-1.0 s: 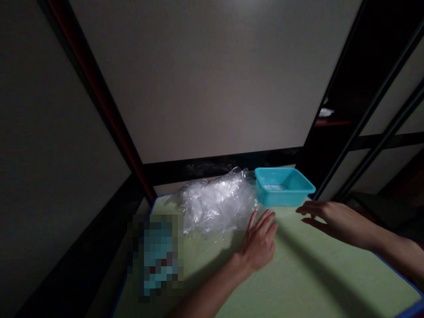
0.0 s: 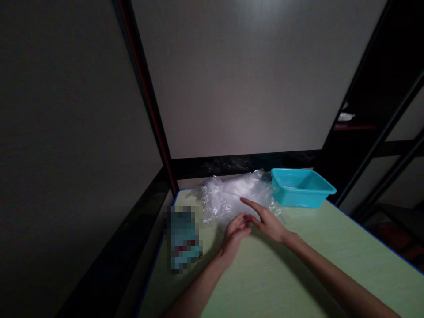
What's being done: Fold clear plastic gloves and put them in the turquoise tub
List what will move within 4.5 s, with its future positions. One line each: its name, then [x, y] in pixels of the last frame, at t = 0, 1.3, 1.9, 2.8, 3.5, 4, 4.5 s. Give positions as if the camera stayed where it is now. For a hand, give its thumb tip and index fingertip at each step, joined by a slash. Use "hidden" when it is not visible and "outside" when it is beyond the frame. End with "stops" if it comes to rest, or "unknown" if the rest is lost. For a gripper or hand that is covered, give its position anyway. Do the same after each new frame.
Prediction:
clear plastic glove: [244, 203] [275, 263] [286, 271] [292, 279] [286, 279] [287, 284] [289, 289]
left hand: [245, 216]/[247, 212] [240, 225]/[244, 211] [281, 281]/[289, 255] [299, 317]/[293, 265] [272, 266]/[276, 248] [262, 278]/[262, 244] [263, 279]/[260, 243]
right hand: [248, 215]/[239, 201] [267, 293]/[249, 244] [272, 220]/[273, 225] [279, 223]/[277, 222] [264, 246]/[252, 225] [275, 258]/[262, 228] [281, 244]/[270, 220]

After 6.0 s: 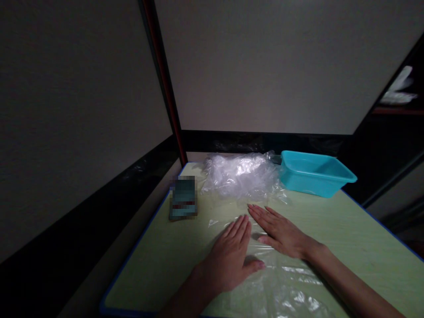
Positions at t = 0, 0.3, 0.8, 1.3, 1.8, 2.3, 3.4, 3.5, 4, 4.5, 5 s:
clear plastic glove: [273, 271] [261, 268] [258, 261] [254, 258] [253, 256] [255, 258] [253, 264] [254, 266] [260, 274] [256, 271] [257, 259]
left hand: [265, 267]/[253, 224] [214, 257]/[214, 225] [211, 255]/[212, 224] [212, 256]/[212, 224] [211, 256]/[213, 224] [207, 251]/[208, 220] [219, 249]/[224, 225] [244, 263]/[243, 228] [262, 277]/[248, 233] [223, 257]/[220, 223] [223, 249]/[224, 219]
right hand: [257, 241]/[248, 212] [258, 240]/[248, 211] [264, 220]/[256, 209] [259, 219]/[252, 210] [258, 221]/[249, 210] [260, 217]/[256, 213] [265, 306]/[251, 236] [267, 310]/[255, 239] outside/[260, 247] outside/[259, 247] [266, 278]/[256, 225]

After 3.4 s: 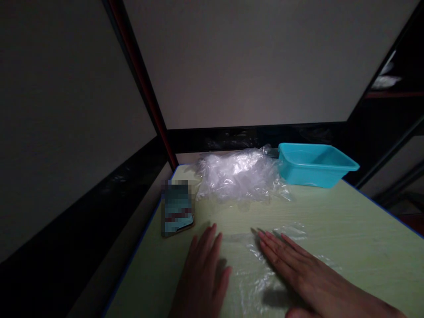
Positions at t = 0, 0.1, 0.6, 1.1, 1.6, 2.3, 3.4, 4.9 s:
clear plastic glove: [265, 278] [266, 281] [273, 286] [268, 284] [269, 270] [270, 261] [274, 259] [277, 257]
left hand: [223, 264]/[227, 235] [253, 275]/[249, 236] [274, 287]/[253, 238] [229, 269]/[222, 232] [228, 262]/[226, 228] [230, 269]/[239, 252] outside/[306, 312] outside/[273, 284]
right hand: outside/[260, 246] outside/[265, 250] outside/[272, 258] outside/[269, 256] [280, 290]/[261, 230] outside [306, 305]/[282, 256] outside/[265, 262]

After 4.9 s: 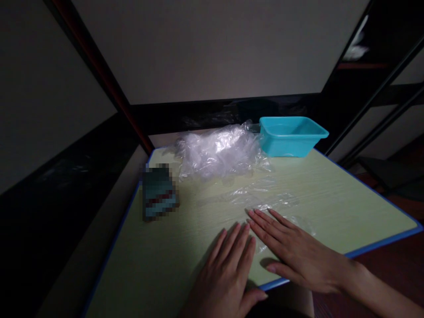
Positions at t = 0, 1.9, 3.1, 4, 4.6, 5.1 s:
clear plastic glove: [260, 221] [236, 229] [242, 233] [241, 235] stops
left hand: [255, 293]/[256, 243] [253, 268]/[257, 251] [212, 263]/[225, 251] [209, 252]/[220, 237] [219, 267]/[234, 260] [214, 269]/[229, 247]
right hand: [266, 270]/[249, 226] [245, 214]/[227, 197] [255, 205]/[244, 193] [257, 228]/[243, 200] [253, 230]/[234, 200] [242, 188]/[229, 184]

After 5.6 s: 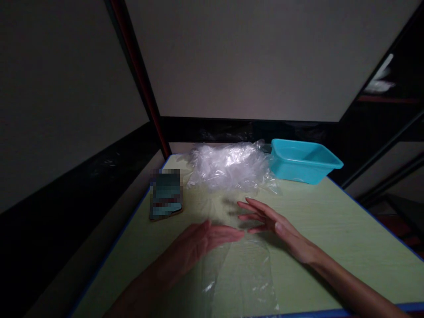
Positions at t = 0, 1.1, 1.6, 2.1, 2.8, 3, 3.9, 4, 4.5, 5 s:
clear plastic glove: [238, 256] [241, 262] [239, 267] [240, 264] [239, 270] [239, 270] [235, 229] [236, 226] [233, 221] [233, 223]
right hand: [277, 226]/[249, 201] [260, 242]/[239, 208] [276, 229]/[246, 207] [266, 245]/[242, 212] outside/[254, 312] outside/[251, 315] [258, 210]/[252, 225] [258, 207]/[252, 222] [258, 233]/[258, 233] [257, 226]/[254, 232]

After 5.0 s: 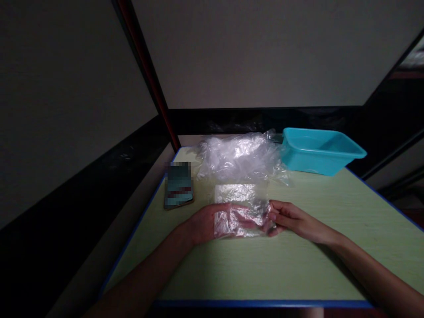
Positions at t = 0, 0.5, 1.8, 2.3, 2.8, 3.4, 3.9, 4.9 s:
clear plastic glove: [243, 213] [244, 213] [240, 218] [243, 218] [245, 218] [245, 218] [245, 218] [247, 220]
left hand: [234, 207]/[249, 210] [235, 206]/[249, 210] [210, 238]/[217, 218] [211, 242]/[216, 219] [218, 243]/[215, 218] [219, 244]/[212, 213] [220, 240]/[210, 210] [217, 244]/[229, 222]
right hand: [267, 216]/[264, 222] [268, 217]/[264, 192] [271, 222]/[265, 204] [276, 219]/[275, 203] [286, 223]/[284, 207] [281, 223]/[280, 209] [280, 224]/[279, 208] [284, 225]/[281, 212]

